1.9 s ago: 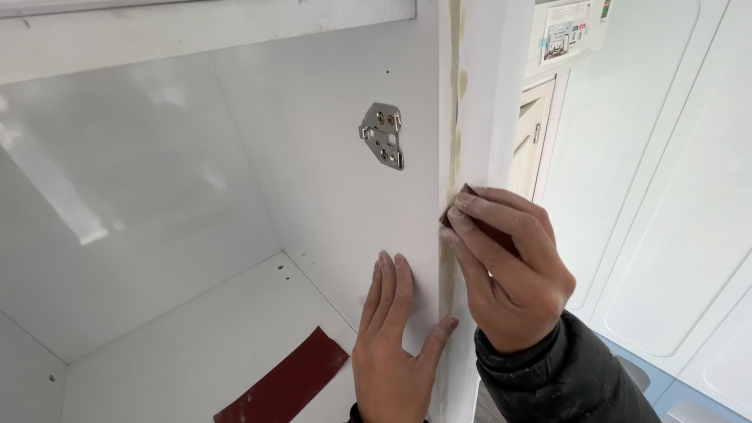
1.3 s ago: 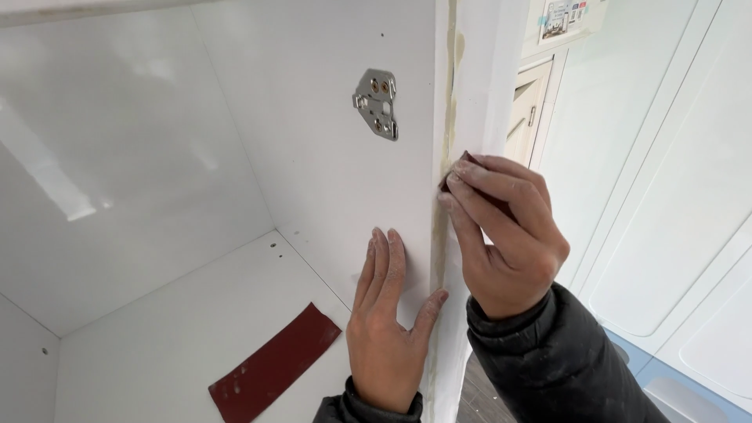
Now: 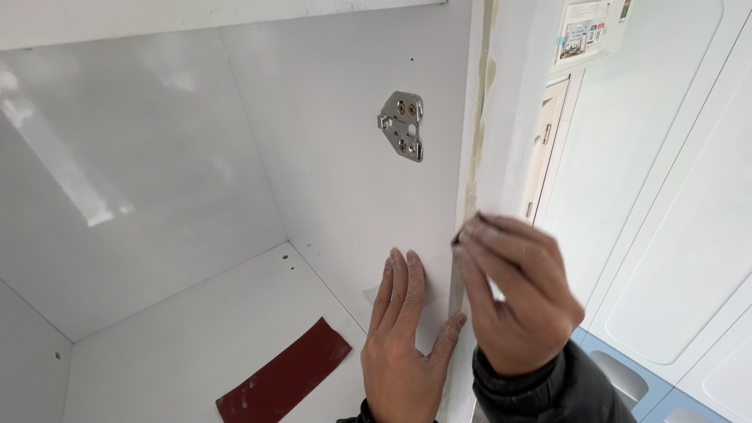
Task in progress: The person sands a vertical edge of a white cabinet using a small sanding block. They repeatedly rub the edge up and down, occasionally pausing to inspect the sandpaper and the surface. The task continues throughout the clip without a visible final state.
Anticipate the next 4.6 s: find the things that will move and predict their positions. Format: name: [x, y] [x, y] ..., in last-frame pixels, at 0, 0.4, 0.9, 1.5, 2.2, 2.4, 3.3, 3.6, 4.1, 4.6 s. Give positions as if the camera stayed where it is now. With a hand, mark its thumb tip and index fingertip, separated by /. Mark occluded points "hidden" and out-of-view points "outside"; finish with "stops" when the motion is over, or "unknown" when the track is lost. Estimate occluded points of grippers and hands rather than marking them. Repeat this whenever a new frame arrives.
small folded piece of sandpaper: [469, 231] [474, 215] [479, 207] [481, 219] [484, 220] [480, 246] [515, 227] [513, 212] [502, 221] [509, 201]
left hand: [462, 310]/[414, 256] [462, 312]/[414, 257] [462, 314]/[415, 260] [464, 314]/[416, 260] [466, 314]/[422, 258] [472, 316]/[427, 259] [434, 390]/[411, 325] [448, 310]/[450, 253] [429, 313]/[451, 259] [424, 315]/[448, 261]
right hand: [454, 245]/[464, 240] [459, 230]/[469, 223] [476, 219]/[477, 218] [470, 238]/[476, 227] [475, 245]/[480, 240] [471, 258]/[475, 256] [509, 236]/[512, 234] [506, 224]/[505, 220] [503, 246]/[499, 240] [495, 220]/[504, 216]

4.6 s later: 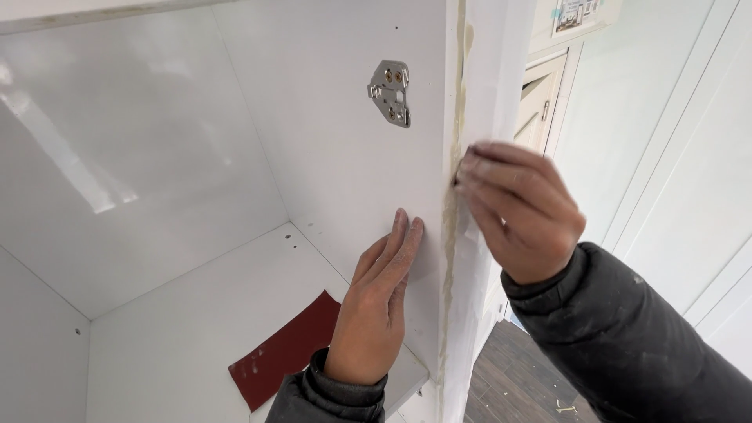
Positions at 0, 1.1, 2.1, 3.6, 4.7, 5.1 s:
small folded piece of sandpaper: [465, 166] [448, 189] [463, 162] [446, 176] [452, 135] [445, 188]
left hand: [399, 274]/[418, 224] [391, 279]/[416, 225] [384, 292]/[415, 238] [388, 295]/[412, 238] [383, 302]/[420, 247] [386, 300]/[422, 244]
right hand: [454, 183]/[461, 179] [440, 210]/[445, 203] [462, 174]/[458, 174] [439, 193]/[443, 181] [445, 148]/[446, 144] [440, 204]/[440, 198]

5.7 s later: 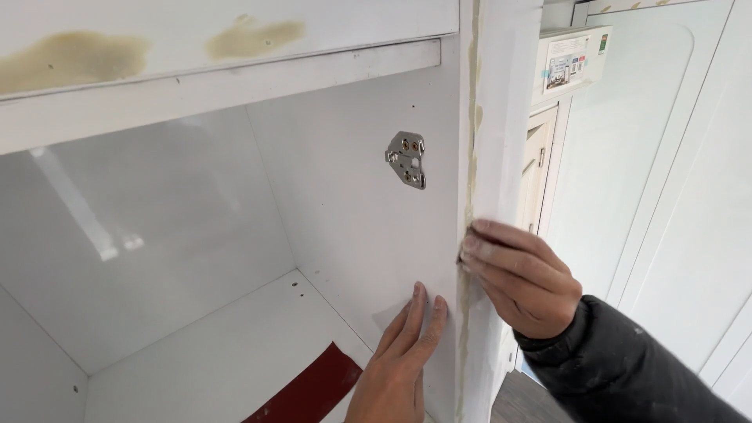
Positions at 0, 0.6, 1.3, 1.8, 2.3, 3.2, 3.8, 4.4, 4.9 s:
small folded piece of sandpaper: [466, 246] [463, 264] [463, 234] [466, 233] [462, 232] [470, 227] [470, 263] [477, 259] [470, 259]
right hand: [466, 264]/[465, 257] [460, 273]/[464, 274] [462, 259]/[464, 247] [467, 246]/[466, 244] [460, 253]/[465, 240] [471, 246]/[470, 236] [480, 275]/[476, 260] [474, 278]/[475, 269] [469, 273]/[468, 268]

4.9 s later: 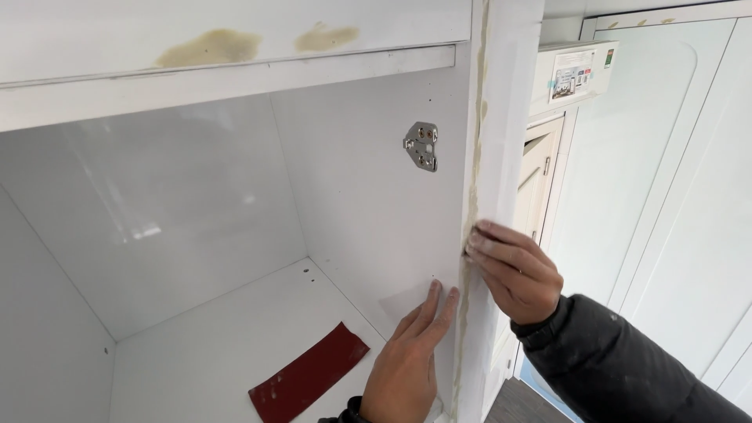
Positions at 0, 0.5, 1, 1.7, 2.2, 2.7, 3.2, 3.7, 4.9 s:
small folded piece of sandpaper: [471, 242] [464, 207] [470, 186] [485, 373] outside outside outside outside [538, 276]
left hand: [419, 348]/[454, 290] [432, 347]/[455, 293] [433, 365]/[454, 335] [467, 378]/[451, 341] outside outside outside outside [486, 316]/[478, 284]
right hand: [470, 255]/[469, 250] [465, 232]/[461, 227] [470, 197]/[467, 195] [501, 361]/[475, 366] outside outside outside outside [547, 274]/[545, 267]

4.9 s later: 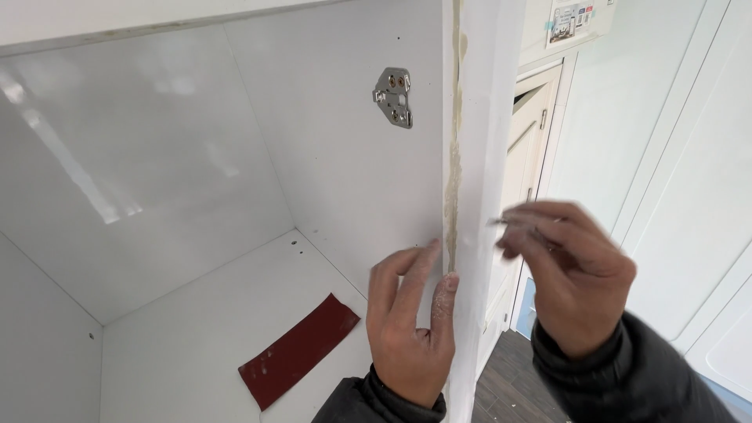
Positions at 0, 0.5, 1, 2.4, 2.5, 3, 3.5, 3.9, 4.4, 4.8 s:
small folded piece of sandpaper: [503, 231] [468, 181] [461, 187] [467, 174] [454, 206] [457, 196] [465, 175] [460, 184] [469, 174] [460, 196]
left hand: [447, 275]/[438, 243] [439, 267]/[432, 227] [442, 267]/[431, 231] stops
right hand: [511, 228]/[509, 222] [464, 185]/[467, 184] [461, 202]/[464, 190] [470, 195]/[470, 188] [466, 219]/[459, 215] [465, 217]/[460, 210] [464, 198]/[466, 189] [463, 205]/[460, 199] [471, 195]/[468, 189] [464, 217]/[463, 209]

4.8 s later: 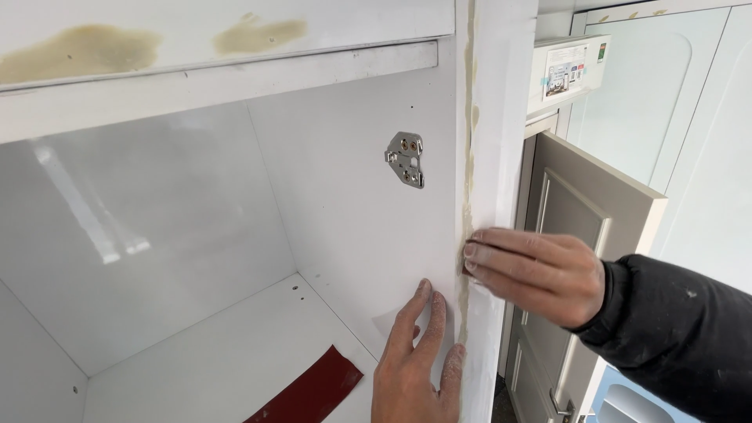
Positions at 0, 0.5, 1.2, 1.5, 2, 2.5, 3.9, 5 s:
small folded piece of sandpaper: [470, 257] [471, 242] [469, 230] [480, 201] [477, 208] [467, 218] [500, 234] [479, 206]
left hand: [457, 348]/[443, 296] [457, 349]/[444, 298] [458, 349]/[445, 298] [457, 352]/[444, 299] [460, 351]/[444, 298] [462, 355]/[446, 299] [466, 323]/[448, 290] [465, 333]/[443, 294]
right hand: [475, 279]/[474, 271] [480, 262]/[475, 260] [465, 252]/[468, 235] [480, 217]/[484, 207] [474, 225]/[479, 228] [467, 229]/[468, 223] [501, 242]/[507, 236] [472, 220]/[477, 211]

